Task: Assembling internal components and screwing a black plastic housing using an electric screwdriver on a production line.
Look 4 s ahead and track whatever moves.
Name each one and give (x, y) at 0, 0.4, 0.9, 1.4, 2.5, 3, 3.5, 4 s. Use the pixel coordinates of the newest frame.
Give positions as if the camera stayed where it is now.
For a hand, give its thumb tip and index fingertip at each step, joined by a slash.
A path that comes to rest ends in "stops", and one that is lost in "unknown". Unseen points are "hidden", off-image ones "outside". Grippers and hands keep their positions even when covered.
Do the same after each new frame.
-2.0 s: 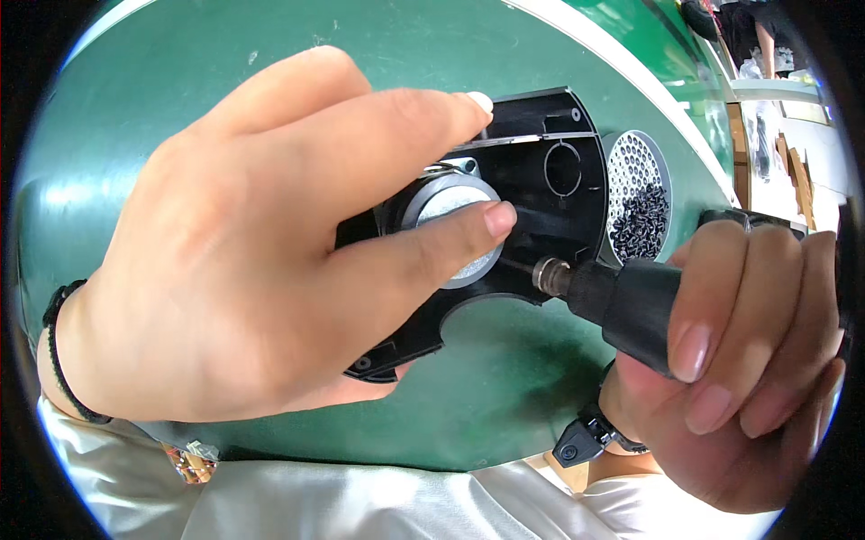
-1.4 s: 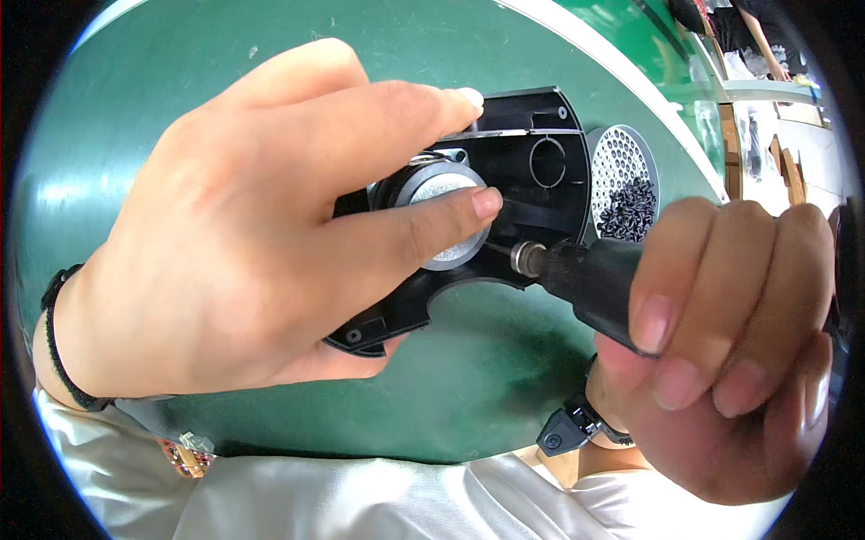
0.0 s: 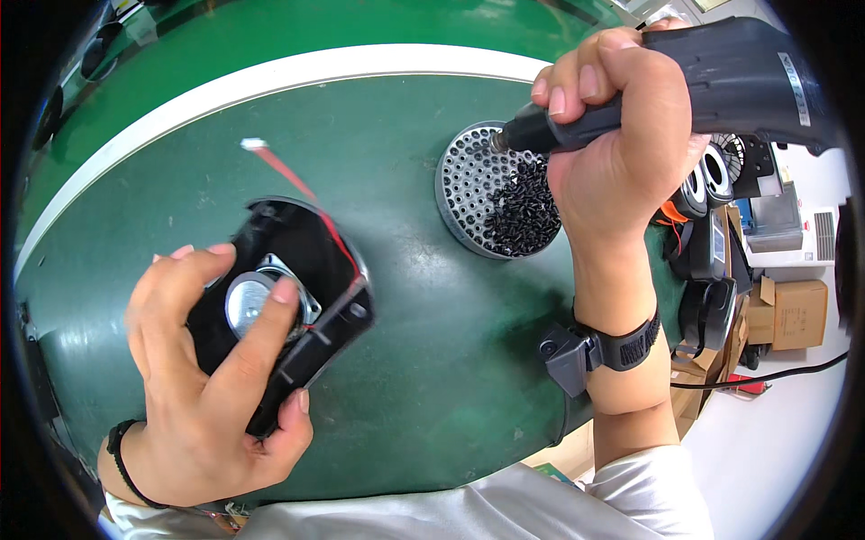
black electric screwdriver: (676, 88) (657, 81) (694, 136) (609, 404) (464, 343) (474, 349) (620, 377) (623, 448)
black plastic speaker housing: (277, 308) (304, 308) (329, 305) (340, 297) (341, 295) (341, 293) (295, 283) (315, 299)
left hand: (272, 399)/(266, 296) (291, 383)/(287, 293) (289, 381)/(294, 293) (294, 374)/(320, 272) (297, 377)/(323, 262) (300, 372)/(327, 252) (334, 404)/(337, 312) (374, 421)/(335, 396)
right hand: (636, 53)/(606, 63) (624, 36)/(602, 48) (789, 104)/(760, 121) unknown

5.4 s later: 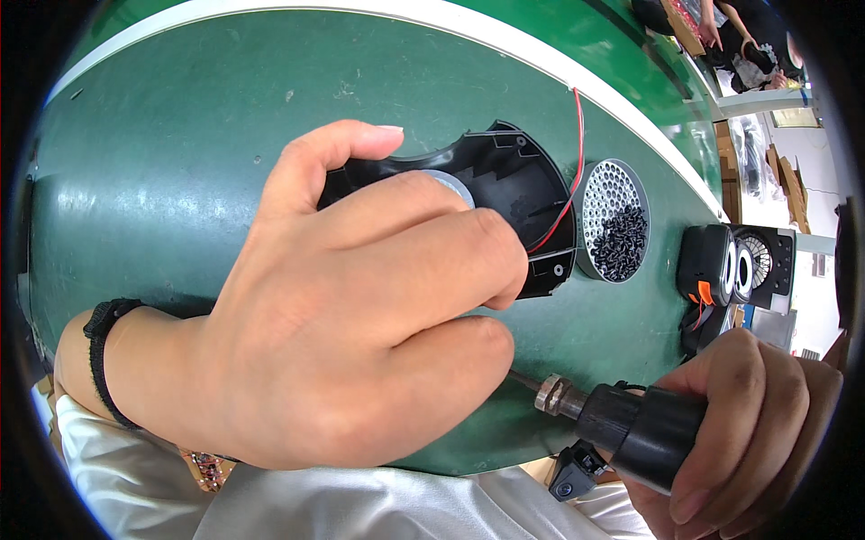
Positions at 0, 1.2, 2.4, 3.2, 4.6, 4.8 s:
black electric screwdriver: (662, 435) (635, 313) (694, 336) (815, 282) (805, 262) (805, 253)
black plastic speaker housing: (453, 213) (467, 244) (470, 235) outside hidden hidden
black plastic speaker housing: hidden hidden hidden hidden (718, 38) (771, 118)
left hand: (455, 358)/(465, 340) (375, 329)/(483, 231) (382, 304)/(459, 226) outside outside (480, 18)/outside

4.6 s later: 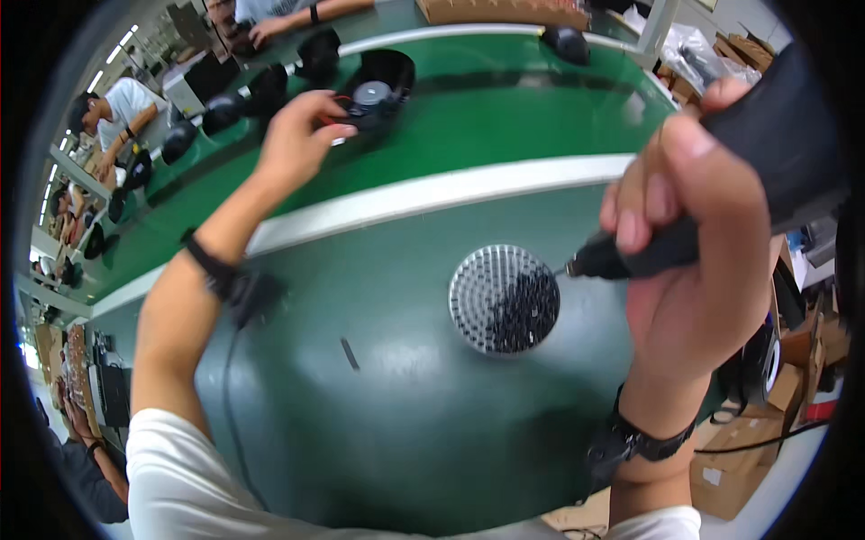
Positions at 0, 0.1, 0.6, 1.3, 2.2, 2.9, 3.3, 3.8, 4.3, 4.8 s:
black electric screwdriver: (723, 189) (714, 173) (634, 186) (607, 185) (587, 200) (653, 390) (502, 370) (528, 358) (665, 331) (547, 351)
black plastic speaker housing: (370, 97) (360, 171) (345, 347) (348, 336) (359, 340) (377, 343) (388, 339) (397, 339) (381, 341) (392, 340)
left hand: (346, 132)/(338, 118) (308, 218)/(300, 199) (270, 389)/(287, 377) (351, 395)/(340, 327) (350, 397)/(353, 348) (352, 403)/(355, 346) (356, 404)/(364, 351) (355, 403)/(362, 348) (351, 386)/(358, 328) (361, 385)/(359, 328)
right hand: (704, 128)/(686, 86) (678, 122)/(656, 81) (569, 180)/(574, 125) (549, 181)/(559, 136) (560, 178)/(556, 141) (786, 389)/(760, 354) (475, 446)/(598, 447) (522, 457)/(642, 440) (742, 446)/(782, 414) (563, 456)/(674, 429)

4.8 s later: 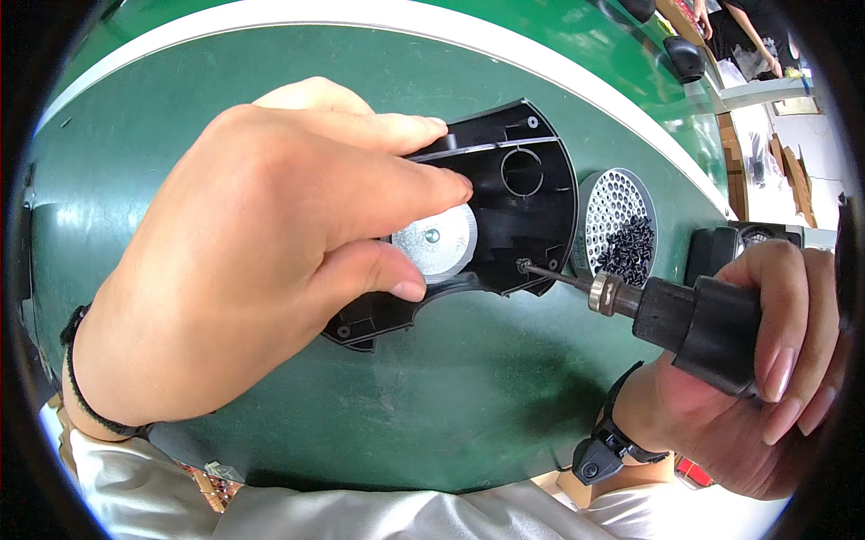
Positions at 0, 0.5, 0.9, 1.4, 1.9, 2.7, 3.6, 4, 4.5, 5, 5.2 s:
black electric screwdriver: (723, 335) (702, 322) (674, 304) (634, 299) (656, 284) (642, 277) (577, 297) (661, 333) (783, 384) (766, 363) (753, 339)
black plastic speaker housing: (446, 227) (444, 228) (436, 231) (427, 234) (428, 222) (444, 225) (437, 229) (451, 230) (435, 218) (410, 199) (367, 229)
left hand: (421, 300)/(470, 194) (401, 295)/(450, 194) (394, 291)/(433, 188) (380, 289)/(426, 188) (374, 274)/(427, 171) (388, 262)/(449, 177) (398, 264)/(451, 183) (407, 265)/(476, 188) (377, 276)/(431, 166) (290, 275)/(354, 240) (298, 277)/(306, 227)

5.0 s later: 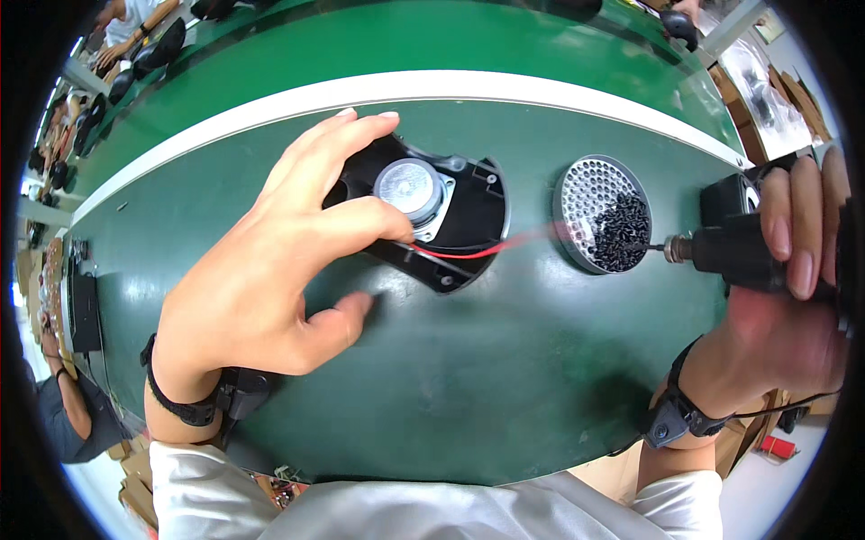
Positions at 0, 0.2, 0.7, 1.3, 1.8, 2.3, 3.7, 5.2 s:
black electric screwdriver: (757, 252) (745, 241) (731, 169) (723, 152) (713, 184) hidden (464, 261) (823, 220)
black plastic speaker housing: (416, 209) (395, 241) (384, 232) (384, 240) (403, 241) (424, 235) (441, 231) outside
left hand: (341, 280)/(382, 245) (349, 288)/(348, 243) (360, 285)/(372, 192) (350, 283)/(371, 201) (363, 293)/(395, 207) (371, 295)/(411, 209) (381, 308)/(429, 207) (294, 26)/(275, 9)
right hand: (836, 236)/(819, 210) (829, 214)/(810, 169) (732, 155)/(722, 114) (704, 125)/(699, 89) (774, 150)/(761, 124) unknown

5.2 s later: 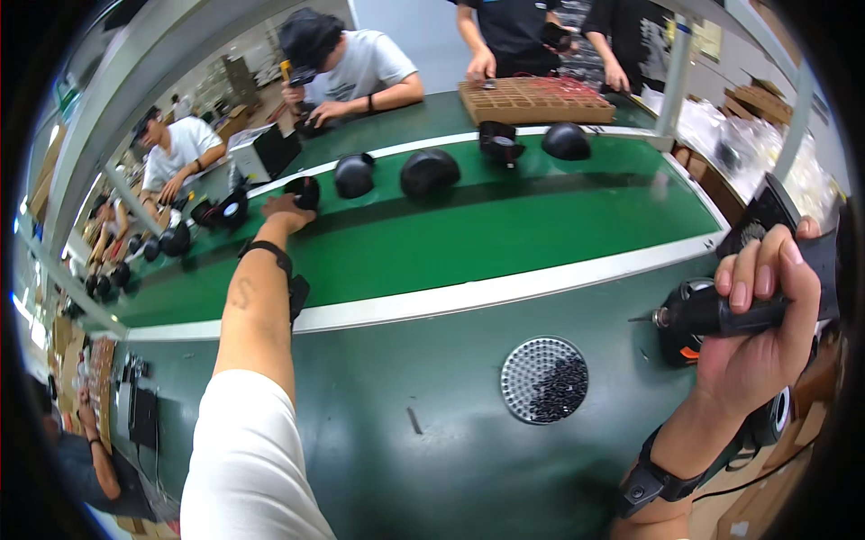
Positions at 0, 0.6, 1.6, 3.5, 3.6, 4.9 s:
black electric screwdriver: (750, 300) (754, 276) (604, 278) (494, 410) (487, 411) (509, 418)
black plastic speaker housing: (303, 193) (291, 206) (291, 206) hidden hidden hidden
black plastic speaker housing: (500, 143) (538, 154) (380, 356) (446, 401) (447, 405) (481, 404)
left hand: (316, 218)/(299, 199) (522, 154)/(504, 134) (351, 396)/(329, 372) (384, 435)/(401, 390) (382, 432)/(399, 388) (395, 426)/(412, 388)
right hand: (793, 253)/(785, 214) (786, 230)/(777, 211) (556, 281)/(571, 251) (490, 329)/(493, 363) (479, 330)/(485, 364) (484, 441)/(539, 440)

